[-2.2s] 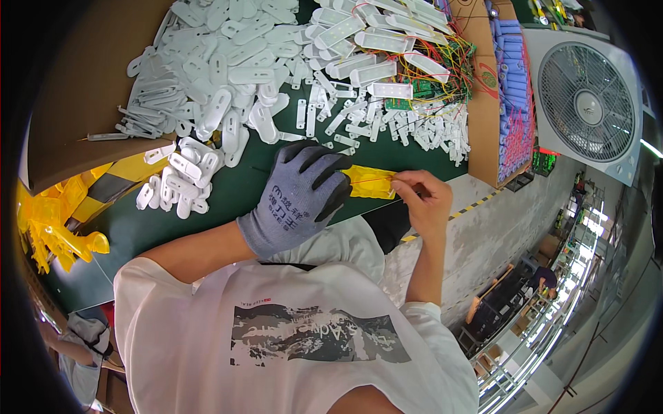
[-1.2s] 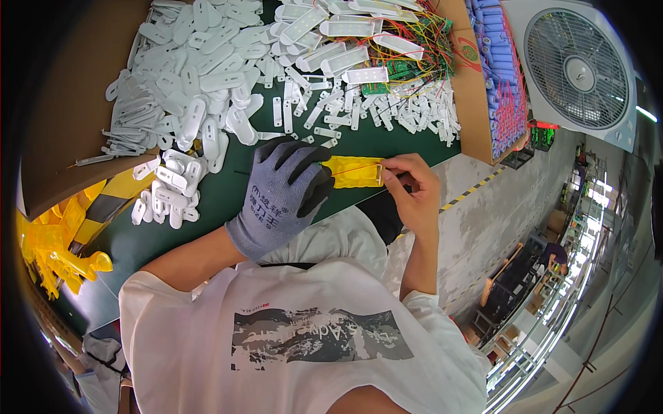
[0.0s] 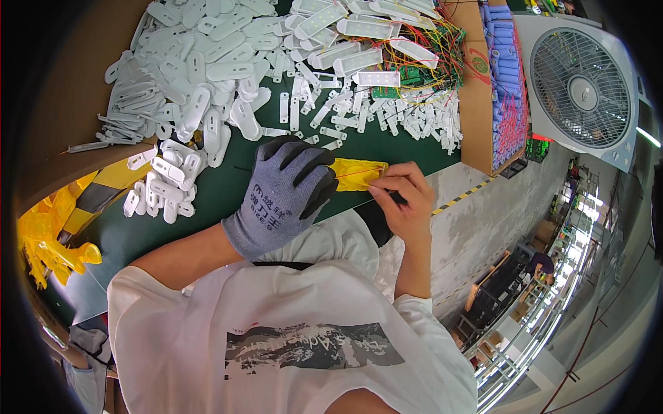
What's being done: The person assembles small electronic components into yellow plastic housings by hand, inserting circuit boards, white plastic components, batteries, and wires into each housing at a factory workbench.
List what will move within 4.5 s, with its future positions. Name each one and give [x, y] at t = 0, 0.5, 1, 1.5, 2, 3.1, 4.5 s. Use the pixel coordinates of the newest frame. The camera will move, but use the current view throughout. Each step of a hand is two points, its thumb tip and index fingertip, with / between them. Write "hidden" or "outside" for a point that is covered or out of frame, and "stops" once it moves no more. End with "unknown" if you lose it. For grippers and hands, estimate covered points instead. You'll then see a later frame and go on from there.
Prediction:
left hand: [322, 191]/[328, 172] [323, 190]/[325, 170] [326, 189]/[329, 170] [327, 190]/[331, 170] [328, 191]/[330, 168] [309, 185]/[320, 178] [311, 186]/[317, 177]
right hand: [372, 189]/[376, 183] [386, 183]/[388, 171] [390, 185]/[391, 173] [386, 183]/[389, 174] [383, 183]/[390, 174] [387, 189]/[394, 183] unknown

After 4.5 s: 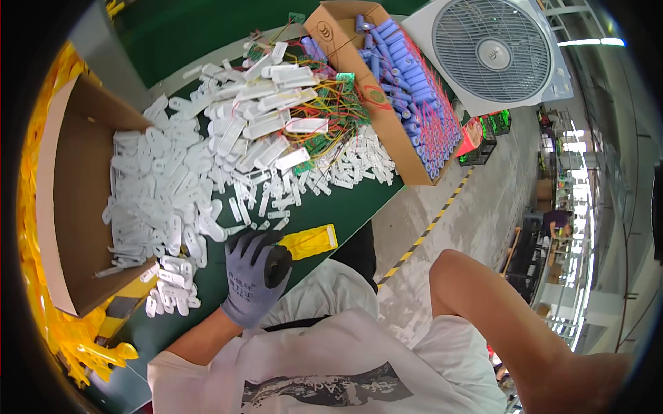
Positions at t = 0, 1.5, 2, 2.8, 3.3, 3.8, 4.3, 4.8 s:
yellow plastic housing: [295, 245] [294, 243] [281, 247] [292, 245] stops
bunch of purple batteries: hidden hidden [419, 136] [414, 101] [365, 77] [333, 83] stops
purple cylindrical battery: hidden hidden hidden hidden [342, 164] [342, 164] [342, 164] [322, 176]
left hand: [280, 259]/[278, 251] [270, 261]/[272, 256] [261, 258]/[265, 255] [274, 257]/[276, 250] [280, 257]/[280, 253] stops

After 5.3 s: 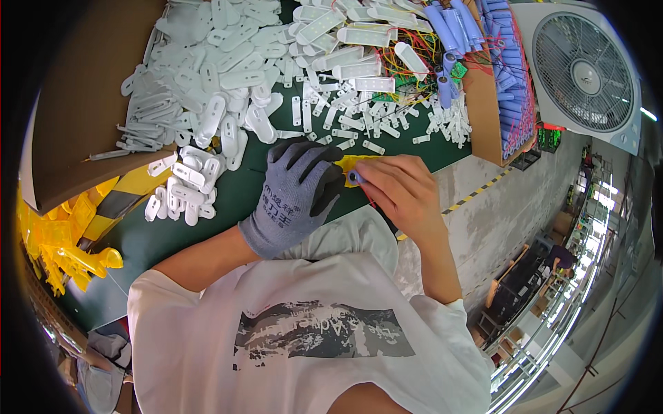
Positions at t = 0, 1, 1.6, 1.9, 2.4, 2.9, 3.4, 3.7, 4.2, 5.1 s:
yellow plastic housing: [345, 166] [331, 133] [354, 157] [328, 134] [332, 143] [337, 143] [328, 145] [327, 141] [342, 147] [322, 147]
purple cylindrical battery: [355, 178] [339, 180] [303, 213] [297, 181] hidden hidden hidden hidden hidden hidden
green circuit board with wires: hidden [329, 125] [339, 178] [324, 145] [328, 154] [331, 159] [318, 159] [320, 153] [331, 163] [317, 161]
white oval plastic cover: hidden hidden [279, 110] [369, 143] [350, 176] [351, 170] [349, 170] [350, 166] [354, 179] [336, 165]
left hand: [328, 186]/[336, 172] [355, 201]/[308, 122] [323, 205]/[325, 154] [320, 172]/[314, 121] [313, 172]/[317, 129] [319, 178]/[323, 137] [315, 167]/[314, 136] [321, 163]/[317, 132] [326, 171]/[324, 139] [319, 169]/[317, 144]
right hand: [369, 184]/[365, 164] [337, 198]/[369, 152] [280, 120]/[285, 100] [361, 122]/[365, 113] [359, 173]/[364, 160] [336, 183]/[347, 161] [324, 185]/[343, 141] [333, 173]/[353, 143] [357, 168]/[351, 168] [325, 190]/[340, 159]

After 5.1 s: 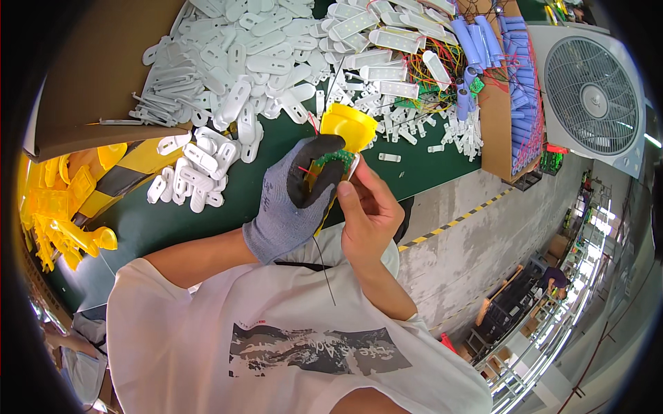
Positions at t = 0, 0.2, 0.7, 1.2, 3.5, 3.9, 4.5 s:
yellow plastic housing: [340, 147] [344, 148] [332, 161] [328, 155] outside stops
left hand: [336, 168]/[336, 142] [337, 175]/[339, 148] [336, 170]/[333, 150] [329, 171]/[330, 152] outside outside [543, 58]/[556, 23]
right hand: [340, 190]/[358, 160] [343, 187]/[358, 159] [341, 184]/[353, 156] [336, 183]/[347, 152] unknown

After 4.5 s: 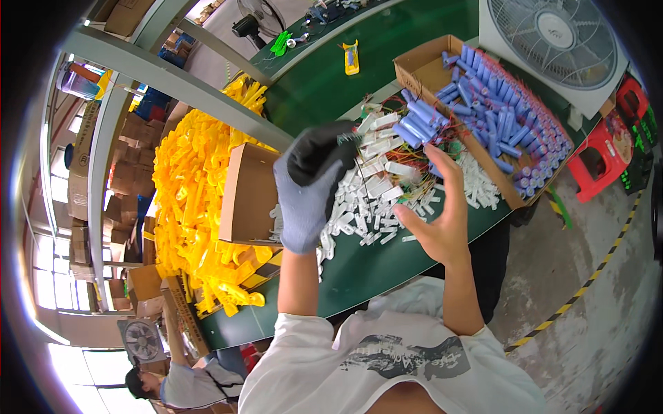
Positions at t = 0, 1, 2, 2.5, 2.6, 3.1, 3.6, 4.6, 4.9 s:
green circuit board wired to a white light panel: [349, 140] [360, 284] [390, 268] [388, 263] [389, 259] [392, 250] [389, 248] [392, 249] [399, 232]
yellow plastic housing: hidden hidden hidden hidden hidden [303, 302] [369, 308] [328, 214] [329, 212]
yellow plastic housing: hidden hidden hidden hidden hidden [232, 61] [339, 120] [327, 128] [327, 128]
yellow plastic housing: hidden hidden hidden hidden hidden [264, 106] [335, 151] [328, 157] [328, 157]
yellow plastic housing: hidden hidden hidden hidden [212, 215] [300, 182] [329, 208] [338, 187] [338, 187]
left hand: [344, 152]/[335, 125] [351, 284]/[358, 262] [251, 177]/[221, 162] [221, 186]/[197, 179] [201, 188]/[176, 182] [296, 127]/[251, 92] [342, 173]/[328, 141] [355, 217]/[329, 204] [360, 215]/[333, 202]
right hand: [411, 188]/[421, 169] [432, 263]/[423, 256] [397, 294]/[399, 285] [398, 282]/[397, 274] [403, 277]/[404, 270] [392, 275]/[391, 268] [377, 291]/[377, 283] [385, 262]/[385, 254] [378, 263]/[377, 258]

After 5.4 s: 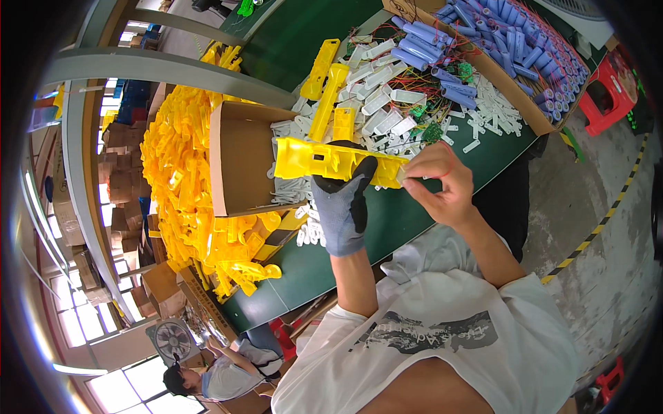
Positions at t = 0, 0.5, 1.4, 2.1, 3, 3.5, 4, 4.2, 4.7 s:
green circuit board wired to a white light panel: [431, 135] [426, 114] [394, 129] [341, 135] [426, 125] [438, 164] [428, 204] [432, 215] [424, 209]
yellow plastic housing: [340, 164] [353, 167] [288, 102] [245, 107] [283, 90] [365, 166] [412, 196] [416, 199] [401, 196]
left hand: [371, 163]/[349, 145] [371, 162]/[359, 143] [323, 105]/[294, 91] [286, 105]/[255, 99] [305, 102]/[283, 78] [379, 180]/[361, 137] [416, 208]/[422, 196] [419, 214]/[422, 202] [413, 219]/[418, 190]
right hand: [403, 186]/[407, 180] [408, 171]/[395, 148] outside [474, 327]/[424, 317] [426, 132]/[428, 112] [439, 160]/[432, 153] [427, 185]/[439, 185] [423, 190]/[434, 193] [424, 178]/[436, 185]

